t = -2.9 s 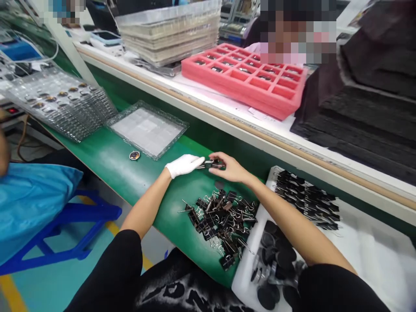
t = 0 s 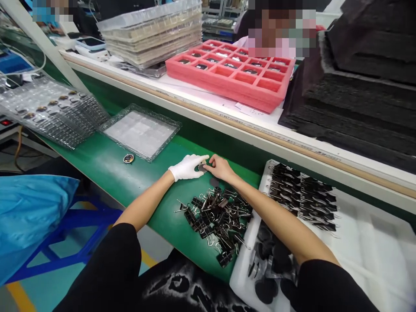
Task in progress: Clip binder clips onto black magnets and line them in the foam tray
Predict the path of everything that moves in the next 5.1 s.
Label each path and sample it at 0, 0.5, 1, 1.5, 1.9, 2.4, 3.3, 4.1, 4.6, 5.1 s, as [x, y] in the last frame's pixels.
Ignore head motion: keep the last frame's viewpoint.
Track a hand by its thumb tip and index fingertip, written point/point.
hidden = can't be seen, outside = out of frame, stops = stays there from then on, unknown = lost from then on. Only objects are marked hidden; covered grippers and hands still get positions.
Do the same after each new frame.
black round magnet: [203, 165] [200, 169] [196, 167] [194, 168] [199, 167] [197, 165] [193, 163] [196, 163] [202, 164] [202, 164]
black binder clip: hidden [214, 187] [207, 168] [207, 169] [209, 169] [201, 162] [188, 163] [192, 164] [199, 165] [198, 164]
left hand: [203, 172]/[209, 158] [205, 176]/[204, 167] [201, 172]/[198, 164] [200, 173]/[196, 166] [205, 174]/[201, 166] [203, 170]/[193, 162] [191, 169]/[190, 160] [196, 169]/[193, 162] [202, 171]/[200, 161] [202, 170]/[201, 161]
right hand: [204, 167]/[209, 164] [214, 192]/[214, 193] [206, 164]/[213, 169] [206, 146]/[207, 148] [212, 147]/[212, 149] [211, 166]/[203, 163] [208, 166]/[211, 171] [206, 142]/[206, 144] [214, 143]/[211, 144] [212, 141]/[211, 143]

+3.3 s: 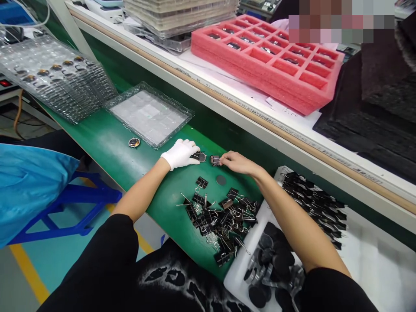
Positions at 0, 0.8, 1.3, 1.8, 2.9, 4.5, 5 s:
round metal-rimmed part: [202, 158] [206, 159] [212, 161] [212, 160] [329, 247] hidden hidden
black round magnet: [202, 157] [206, 158] [212, 160] [212, 159] [334, 249] [324, 246] [324, 246]
black binder clip: [195, 155] [200, 157] [206, 159] [206, 158] [319, 239] hidden hidden
black binder clip: [215, 160] [215, 161] [217, 161] [216, 160] [343, 252] hidden hidden
round metal-rimmed part: [134, 143] [134, 143] [134, 143] [134, 143] [134, 143] [180, 165] [198, 161]
left hand: [198, 162]/[198, 152] [203, 163]/[200, 155] [209, 166]/[208, 155] [209, 165]/[209, 155] [209, 148]/[209, 154] [182, 165]/[180, 162] [200, 169]/[199, 159]
right hand: [217, 162]/[219, 168] [219, 136]/[217, 138] [226, 139]/[222, 139] [225, 136]/[222, 138] [342, 255]/[339, 243] unknown

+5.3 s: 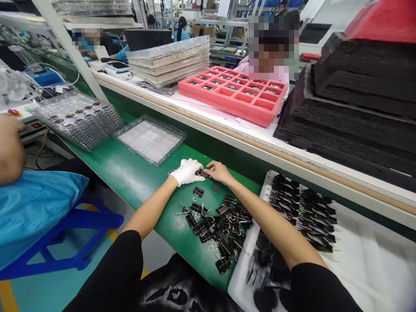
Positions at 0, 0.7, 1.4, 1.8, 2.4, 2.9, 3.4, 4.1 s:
black binder clip: [198, 192] [201, 183] [205, 174] [206, 175] [207, 176] [208, 175] [206, 174] [199, 168]
right hand: [204, 171]/[206, 170] [206, 185]/[200, 188] [206, 153]/[209, 155] [209, 155]/[212, 155] [214, 157]/[215, 158] [215, 157]/[215, 158] [211, 157]/[211, 157] [216, 182]/[213, 182]

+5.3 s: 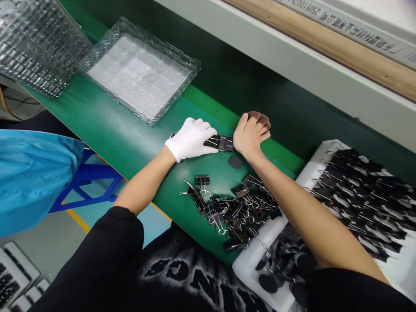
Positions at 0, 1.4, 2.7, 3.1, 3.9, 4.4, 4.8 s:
round metal-rimmed part: [220, 144] outside outside outside outside outside hidden
black round magnet: [220, 143] outside outside outside outside outside outside
black binder clip: [212, 141] outside outside outside outside outside outside
black binder clip: [228, 144] outside outside outside outside outside outside
left hand: [216, 150]/[212, 136] [211, 119]/[211, 118] [210, 123]/[208, 124] [202, 123]/[202, 115] [174, 131]/[178, 123] [176, 146]/[164, 118] [190, 153]/[189, 133]
right hand: [246, 115]/[244, 116] outside outside outside outside outside [323, 258]/[308, 240]

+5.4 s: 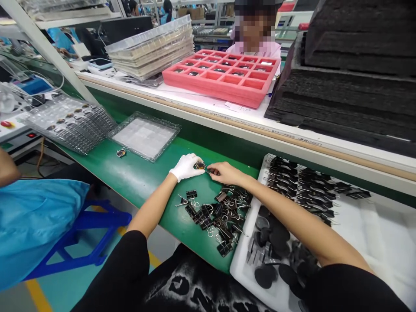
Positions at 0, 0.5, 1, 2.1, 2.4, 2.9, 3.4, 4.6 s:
black round magnet: [210, 170] [202, 165] [201, 164] [202, 170] [203, 169] [200, 170] [199, 169] [210, 169]
black binder clip: hidden hidden [216, 174] [210, 173] [209, 172] [201, 165] [196, 165] [206, 166]
black binder clip: hidden hidden hidden hidden hidden [226, 189] [215, 174] [213, 172]
left hand: [203, 171]/[201, 164] [205, 173]/[204, 163] [204, 169]/[203, 162] [202, 174]/[206, 156] [204, 175]/[208, 157] [204, 175]/[201, 153] [200, 176]/[198, 158] [210, 175]/[212, 166]
right hand: [211, 175]/[206, 173] [203, 168]/[207, 162] [217, 173]/[214, 177] [214, 152]/[217, 150] [214, 151]/[217, 151] [220, 178]/[231, 180] [214, 163]/[219, 162] [220, 152]/[220, 154]

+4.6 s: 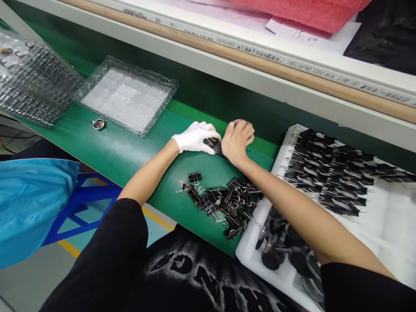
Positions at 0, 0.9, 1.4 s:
round metal-rimmed part: [216, 146] [230, 154] [237, 159]
black round magnet: [216, 145] [231, 152] [237, 158]
black binder clip: [211, 141] [223, 151] [229, 157]
black binder clip: [220, 148] [240, 154] [248, 160]
left hand: [215, 153]/[219, 140] [227, 141]/[213, 153] [233, 149]/[217, 158]
right hand: [233, 123]/[231, 124] [234, 159]/[236, 161] [240, 166]/[241, 167]

